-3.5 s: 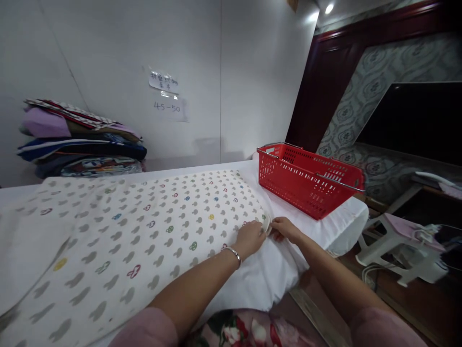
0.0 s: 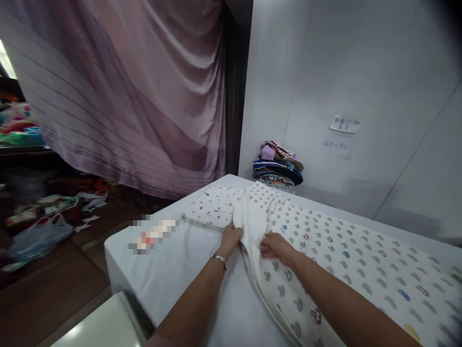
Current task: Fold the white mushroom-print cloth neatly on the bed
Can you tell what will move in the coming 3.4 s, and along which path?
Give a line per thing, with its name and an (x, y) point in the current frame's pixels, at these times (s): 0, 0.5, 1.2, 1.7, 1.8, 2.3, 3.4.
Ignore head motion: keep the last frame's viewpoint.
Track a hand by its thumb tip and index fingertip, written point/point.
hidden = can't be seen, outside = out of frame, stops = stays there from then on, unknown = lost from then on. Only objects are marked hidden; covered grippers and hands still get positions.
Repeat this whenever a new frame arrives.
white mushroom-print cloth: (332, 255) (322, 249) (296, 239) (292, 241) (291, 240) (286, 231) (307, 252)
right hand: (260, 242)/(262, 236) (261, 225)/(261, 222) (233, 219)/(231, 203) (228, 220)/(224, 214) (227, 219)/(222, 216) (221, 225)/(216, 220) (242, 338)/(232, 291)

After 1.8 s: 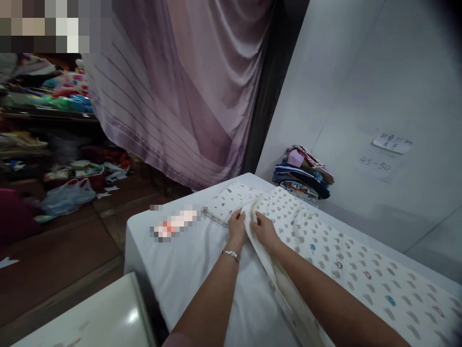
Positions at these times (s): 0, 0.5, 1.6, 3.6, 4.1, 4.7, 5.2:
white mushroom-print cloth: (332, 267) (326, 255) (356, 288) (358, 303) (359, 312) (338, 286) (288, 246)
left hand: (245, 214)/(247, 210) (247, 210)/(246, 209) (226, 196)/(225, 198) outside outside (305, 327)/(306, 330) (217, 205)/(216, 203)
right hand: (254, 223)/(248, 218) (246, 228)/(241, 221) outside/(258, 311) unknown

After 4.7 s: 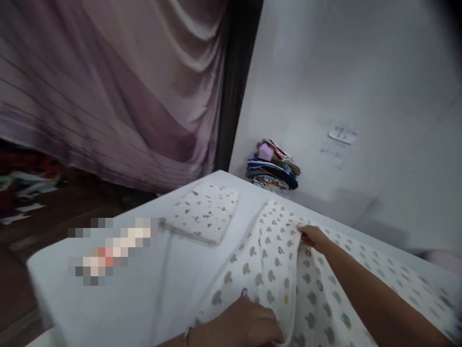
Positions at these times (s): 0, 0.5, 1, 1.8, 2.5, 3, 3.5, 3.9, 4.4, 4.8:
white mushroom-print cloth: (307, 280) (258, 248) (240, 243) (295, 256) (293, 272) (290, 269) (293, 262) (290, 261) (292, 259) (299, 258)
left hand: (275, 346)/outside (170, 217)/(171, 215) (155, 227)/(153, 222) (152, 223)/(150, 217) unknown
right hand: (295, 227)/(298, 228) (257, 172)/(261, 165) unknown

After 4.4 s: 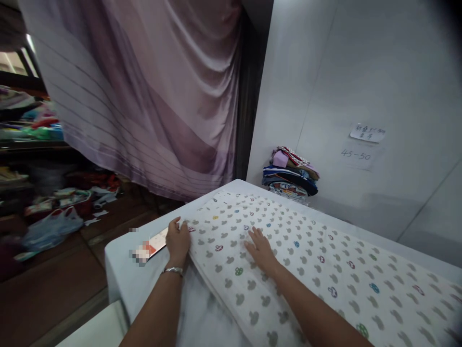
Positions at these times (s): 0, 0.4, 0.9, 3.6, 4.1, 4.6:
white mushroom-print cloth: (307, 265) (311, 263) (306, 265) outside outside outside
left hand: (184, 223)/(180, 218) (207, 222)/(206, 209) (215, 226)/(212, 211) (418, 232)/(418, 233) outside unknown
right hand: (244, 243)/(247, 234) (220, 245)/(225, 225) (215, 243)/(212, 226) outside unknown

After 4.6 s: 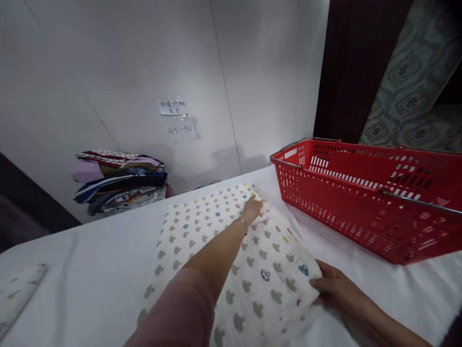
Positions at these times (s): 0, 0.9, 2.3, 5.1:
white mushroom-print cloth: (238, 265) (218, 273) (209, 264) (205, 267)
right hand: (308, 286)/(295, 264) (304, 266)/(307, 265) (316, 288)/(323, 284) (260, 217)/(266, 219)

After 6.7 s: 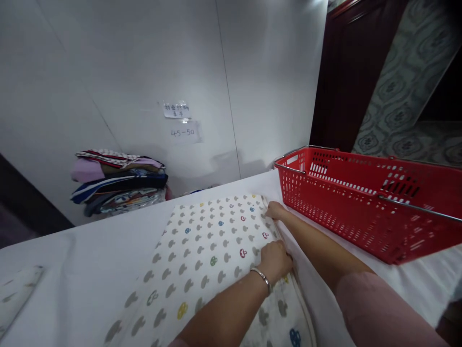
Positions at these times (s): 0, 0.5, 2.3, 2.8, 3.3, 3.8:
white mushroom-print cloth: (213, 265) (215, 256) (211, 271) (193, 282) outside (139, 247)
left hand: (286, 258)/(282, 251) (282, 255)/(282, 253) (297, 293)/(291, 274) (239, 290)/(248, 264) unknown
right hand: (266, 217)/(268, 213) (264, 201)/(264, 195) unknown

